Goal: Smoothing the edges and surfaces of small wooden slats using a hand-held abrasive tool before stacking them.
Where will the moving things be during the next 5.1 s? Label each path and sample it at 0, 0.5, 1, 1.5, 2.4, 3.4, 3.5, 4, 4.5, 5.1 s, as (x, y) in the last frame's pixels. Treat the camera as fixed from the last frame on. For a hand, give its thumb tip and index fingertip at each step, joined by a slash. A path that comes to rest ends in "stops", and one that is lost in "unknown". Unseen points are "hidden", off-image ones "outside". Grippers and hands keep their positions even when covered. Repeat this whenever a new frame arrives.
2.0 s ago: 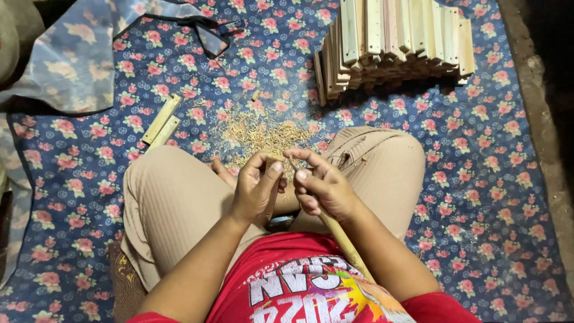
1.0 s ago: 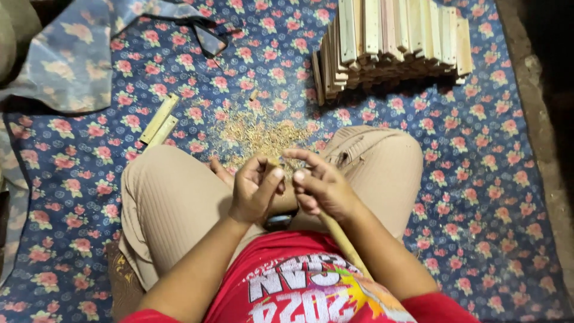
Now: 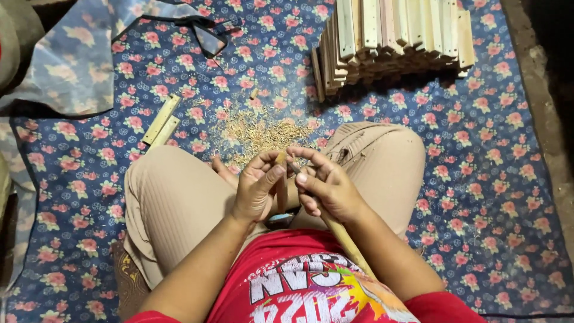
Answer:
carving knife with long wooden handle: (339, 232) (340, 234) (340, 236) (340, 237) (338, 230) (348, 222) (343, 229) (340, 232) stops
light brown wooden slat: (282, 182) (285, 188) (286, 187) (287, 189) (275, 185) (273, 191) (274, 187) (274, 185) (275, 190) (276, 185)
left hand: (283, 166)/(279, 155) (290, 175)/(284, 162) (290, 176)/(285, 163) (292, 179)/(287, 164) (283, 164)/(287, 161) (278, 164)/(279, 158) (279, 157)/(277, 153) (289, 170)/(281, 158) (288, 176)/(283, 169) (290, 180)/(282, 163)
right hand: (300, 177)/(295, 151) (299, 177)/(293, 155) (297, 183)/(291, 155) (299, 183)/(293, 157) (301, 173)/(293, 154) (315, 161)/(308, 140) (303, 167)/(296, 146) (304, 174)/(295, 152) (297, 180)/(290, 157) (302, 183)/(294, 156)

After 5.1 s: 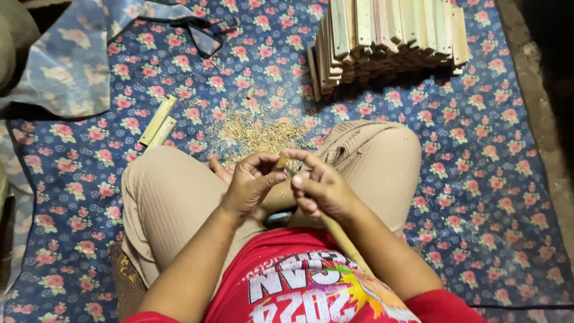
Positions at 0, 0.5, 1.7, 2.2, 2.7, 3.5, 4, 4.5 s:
carving knife with long wooden handle: (336, 231) (345, 218) (344, 230) (357, 206) (395, 175) (387, 135) (391, 127) (401, 148)
light brown wooden slat: (272, 181) (273, 192) (282, 189) (296, 160) (355, 99) (366, 10) hidden hidden
left hand: (286, 176)/(278, 159) (286, 183)/(280, 167) (283, 200)/(285, 190) (292, 168)/(297, 168) (353, 109)/(345, 95) outside outside (225, 51)/(220, 31)
right hand: (297, 178)/(289, 152) (313, 159)/(305, 144) (305, 173)/(296, 153) (318, 152)/(320, 125) (389, 98)/(382, 89) (400, 57)/(389, 58) (407, 53)/(395, 53) (412, 66)/(400, 62)

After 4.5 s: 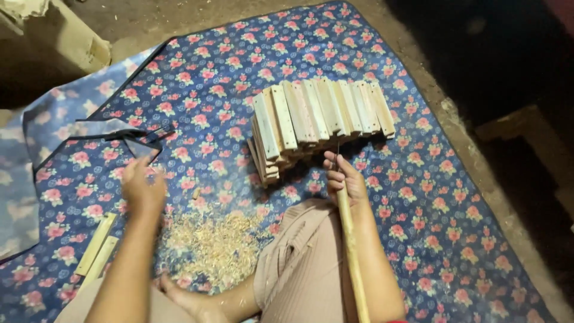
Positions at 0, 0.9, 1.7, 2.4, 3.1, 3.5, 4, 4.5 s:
carving knife with long wooden handle: (350, 238) outside outside outside outside outside outside outside
pale yellow wooden slat: (95, 244) (161, 289) outside outside outside outside outside outside
left hand: (159, 176)/(149, 160) (148, 301)/(139, 300) outside/(210, 305) outside/(218, 321) outside outside outside outside/(211, 316)
right hand: (339, 157)/(328, 154) (258, 256)/(250, 246) outside/(216, 301) outside/(216, 305) outside/(220, 305) (254, 299)/(242, 283) (247, 302)/(237, 286) outside/(223, 304)

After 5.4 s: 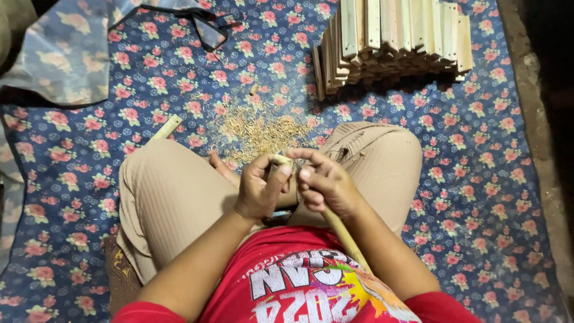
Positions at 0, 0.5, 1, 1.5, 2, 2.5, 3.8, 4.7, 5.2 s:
carving knife with long wooden handle: (339, 229) (346, 219) (344, 229) (338, 231) (354, 220) (341, 230) (340, 228) (341, 224) (354, 220)
pale yellow wooden slat: (275, 179) (277, 192) (275, 176) (282, 181) (295, 196) (287, 182) (274, 175) (268, 166) (285, 191)
left hand: (288, 166)/(291, 167) (277, 158)/(284, 155) (283, 163)/(274, 147) (292, 174)/(283, 158) (298, 184)/(294, 172) (294, 175)/(288, 159) (282, 158)/(287, 158) (229, 144)/(252, 162) (298, 171)/(304, 155)
right hand: (304, 172)/(295, 153) (317, 161)/(308, 145) (307, 172)/(300, 145) (297, 179)/(291, 150) (326, 160)/(315, 146) (302, 176)/(294, 153) (303, 171)/(294, 148) (301, 173)/(294, 161) (300, 150)/(303, 122)

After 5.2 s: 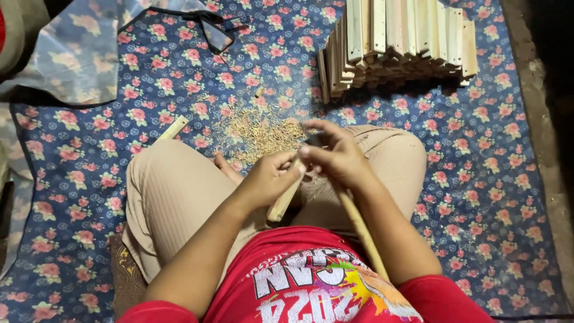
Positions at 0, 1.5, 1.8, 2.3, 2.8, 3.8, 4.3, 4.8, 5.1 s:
carving knife with long wooden handle: (356, 220) (338, 223) (350, 216) (354, 215) (341, 227) (350, 217) (343, 225) stops
pale yellow wooden slat: (287, 190) (290, 169) (292, 169) (281, 165) (280, 170) (281, 181) (284, 177) (288, 174) (290, 174)
left hand: (300, 170)/(306, 155) (296, 161)/(293, 139) (299, 162)/(292, 139) (283, 152)/(292, 141) (288, 158)/(287, 158) (288, 161)/(288, 154) (303, 167)/(290, 148) (296, 163)/(293, 147) (297, 165)/(294, 149)
right hand: (303, 150)/(305, 122) (298, 166)/(295, 142) (315, 152)/(310, 137) (329, 145)/(321, 127) (302, 168)/(292, 146) (319, 153)/(314, 140) (311, 166)/(303, 153) (305, 171)/(300, 143) (304, 172)/(300, 143)

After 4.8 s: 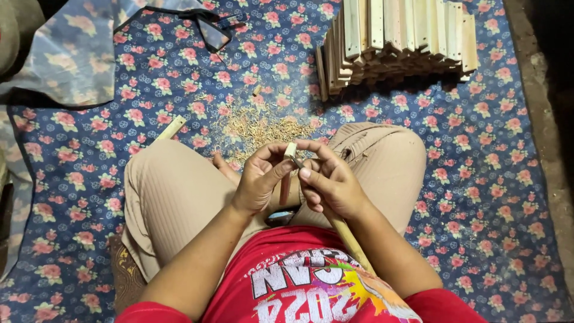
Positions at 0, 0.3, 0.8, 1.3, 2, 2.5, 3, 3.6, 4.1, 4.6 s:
carving knife with long wooden handle: (340, 226) (341, 226) (347, 220) (351, 219) (341, 226) (341, 225) (350, 216) (396, 169) (416, 119) (397, 158)
pale yellow wooden slat: (287, 174) (288, 174) (296, 175) (300, 179) (283, 176) (282, 175) (285, 186) (350, 68) (396, 16) hidden
left hand: (294, 163)/(292, 148) (295, 165)/(293, 149) (300, 171)/(297, 155) (306, 180)/(304, 161) (291, 157)/(298, 160) (287, 156)/(293, 168) (291, 162)/(294, 160) (353, 87)/(343, 73) (399, 37)/(387, 28) (196, 102)/(188, 88)
right hand: (303, 171)/(298, 144) (302, 172)/(298, 144) (316, 158)/(309, 141) (319, 155)/(313, 139) (305, 170)/(297, 149) (305, 167)/(297, 151) (319, 153)/(312, 134) (389, 88)/(386, 78) (415, 30)/(415, 29) (387, 71)/(383, 62)

